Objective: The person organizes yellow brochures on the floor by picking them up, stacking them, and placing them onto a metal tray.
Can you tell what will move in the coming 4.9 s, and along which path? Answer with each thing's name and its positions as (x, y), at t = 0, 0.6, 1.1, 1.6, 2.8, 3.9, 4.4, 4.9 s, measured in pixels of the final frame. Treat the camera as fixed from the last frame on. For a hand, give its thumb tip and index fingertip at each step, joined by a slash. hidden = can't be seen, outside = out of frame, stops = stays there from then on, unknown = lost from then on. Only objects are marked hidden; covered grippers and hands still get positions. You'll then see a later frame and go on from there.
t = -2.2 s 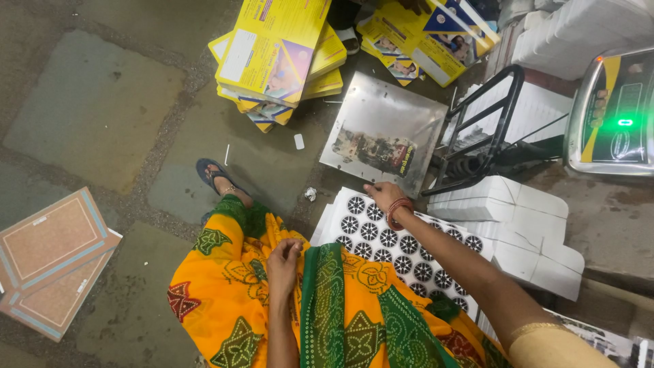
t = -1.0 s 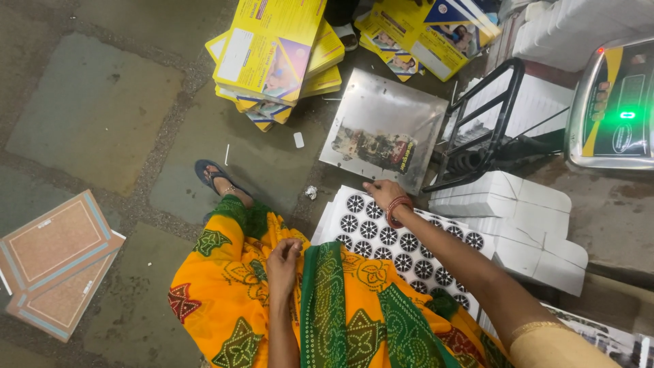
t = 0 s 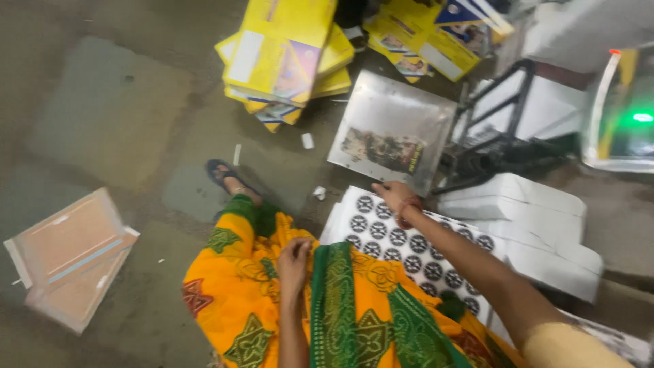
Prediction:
white sheets with black wheel pattern: (412, 256) (393, 240) (382, 233) (376, 223) (365, 234) (367, 237) (362, 237) (368, 239)
left hand: (307, 243)/(309, 241) (348, 230)/(331, 218) (355, 233)/(344, 224) (352, 231)/(343, 225) (348, 230)/(341, 226) (341, 222)/(338, 220) (337, 223)/(335, 219) (337, 221)/(333, 216)
right hand: (376, 186)/(384, 192) (376, 185)/(385, 184) (378, 181)/(388, 180) (380, 172)/(388, 172) (355, 189)/(363, 181) (365, 212)/(367, 199) (363, 221)/(362, 206) (344, 198)/(347, 181)

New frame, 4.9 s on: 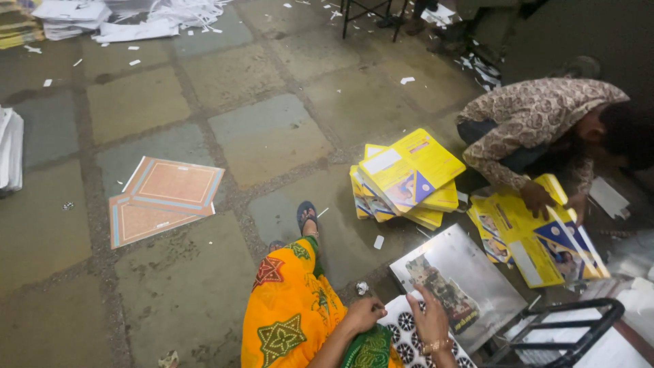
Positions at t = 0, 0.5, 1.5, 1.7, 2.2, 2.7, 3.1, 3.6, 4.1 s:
right hand: (406, 300)/(413, 291) (412, 294)/(423, 297) (413, 324)/(425, 317) (410, 326)/(423, 317) (414, 298)/(418, 295) (418, 301)/(432, 319) (421, 315)/(438, 310) (415, 331)/(428, 323) (415, 317)/(417, 310)

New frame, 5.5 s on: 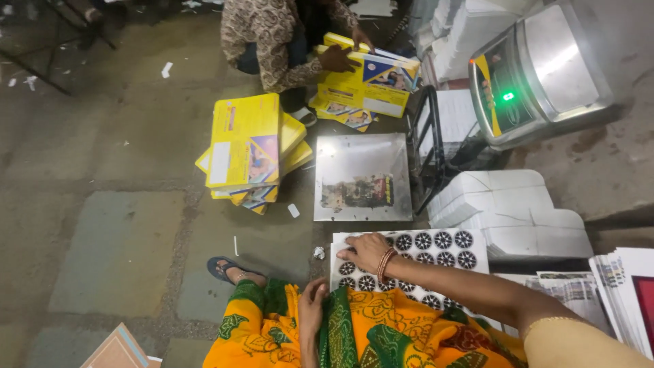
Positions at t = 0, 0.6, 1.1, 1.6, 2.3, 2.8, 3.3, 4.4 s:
left hand: (324, 286)/(326, 281) (323, 295)/(324, 289) (324, 296)/(324, 290) (322, 298)/(322, 291) (319, 300)/(320, 295) stops
right hand: (337, 253)/(350, 244) (333, 269)/(336, 266) (344, 279)/(343, 273) (409, 179)/(442, 156) (416, 191)/(448, 162) stops

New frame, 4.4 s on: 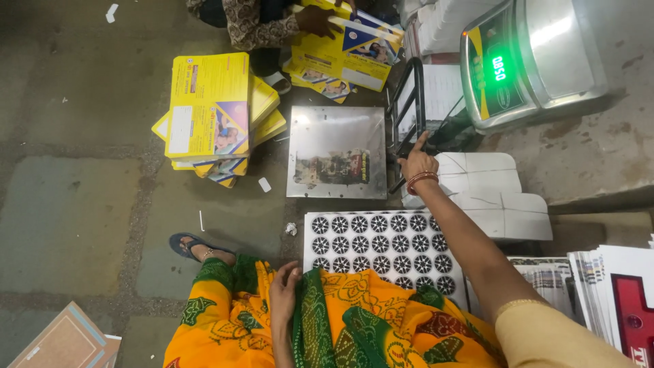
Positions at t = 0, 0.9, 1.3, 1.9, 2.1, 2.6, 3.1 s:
right hand: (399, 161)/(432, 130) (367, 200)/(374, 200) (367, 201)/(374, 200) (368, 200)/(373, 201) (368, 201)/(374, 202) (379, 189)/(384, 176) (395, 159)/(402, 154)

